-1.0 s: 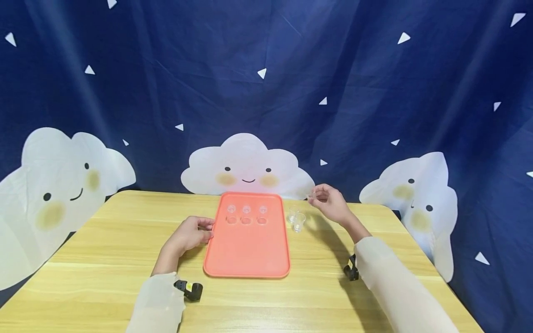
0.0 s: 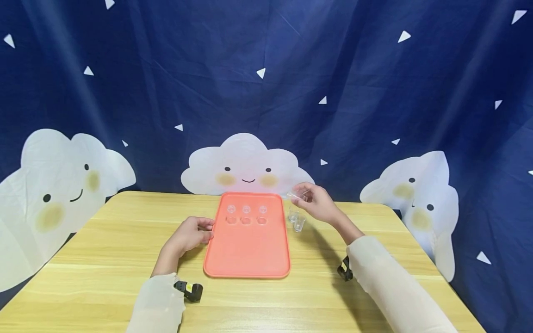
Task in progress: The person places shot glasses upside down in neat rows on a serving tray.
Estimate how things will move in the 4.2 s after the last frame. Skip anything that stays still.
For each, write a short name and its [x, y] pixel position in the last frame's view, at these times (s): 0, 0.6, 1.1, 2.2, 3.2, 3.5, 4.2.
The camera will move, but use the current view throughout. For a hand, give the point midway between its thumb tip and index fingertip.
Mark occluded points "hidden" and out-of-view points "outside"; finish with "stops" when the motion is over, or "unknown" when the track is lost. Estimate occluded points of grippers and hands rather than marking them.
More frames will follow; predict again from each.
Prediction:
clear shot glass: [293, 197] [287, 198] [279, 200] [235, 218] [231, 228] stops
right hand: [291, 197] [282, 202] [273, 208] [231, 225] [226, 230] [225, 230] [235, 216]

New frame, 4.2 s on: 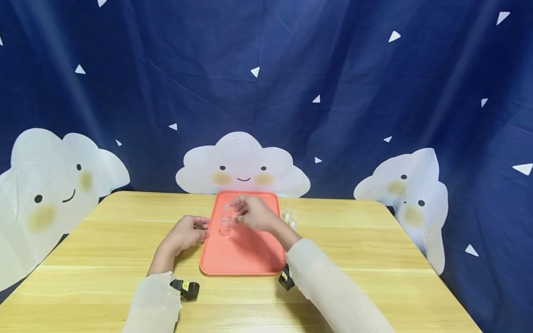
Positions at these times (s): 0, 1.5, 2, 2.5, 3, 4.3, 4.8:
right hand: [230, 215] [290, 210] [297, 211] [299, 215] [296, 222] [296, 222] [295, 218]

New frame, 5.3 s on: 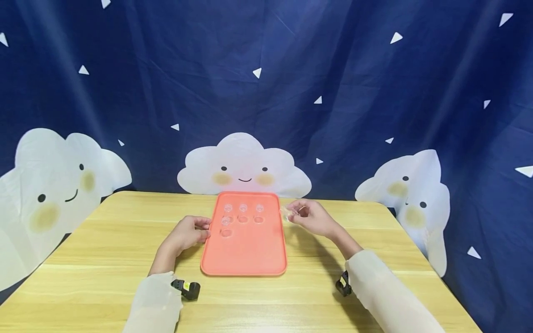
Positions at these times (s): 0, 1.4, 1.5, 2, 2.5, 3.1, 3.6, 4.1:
clear shot glass: [291, 212] [275, 213] [271, 213] [252, 217] [245, 226] stops
right hand: [286, 215] [271, 219] [266, 220] [247, 223] [241, 228] [240, 228] [245, 224] [257, 212]

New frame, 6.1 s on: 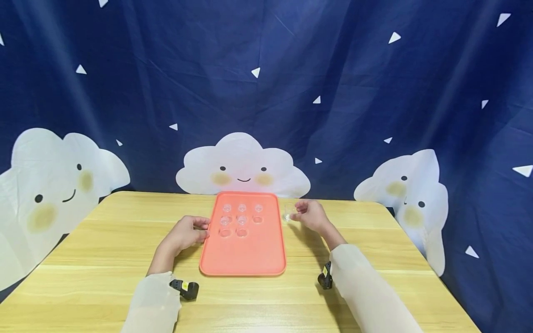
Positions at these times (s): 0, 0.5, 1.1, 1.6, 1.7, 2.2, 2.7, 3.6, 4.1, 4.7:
clear shot glass: [287, 216] [288, 215] [288, 214] [290, 211] [290, 211] [289, 211] [284, 209] [279, 212] [274, 213] [264, 219]
right hand: [292, 213] [287, 215] [287, 215] [287, 211] [287, 211] [286, 212] [279, 213] [276, 215] [267, 221] [262, 228]

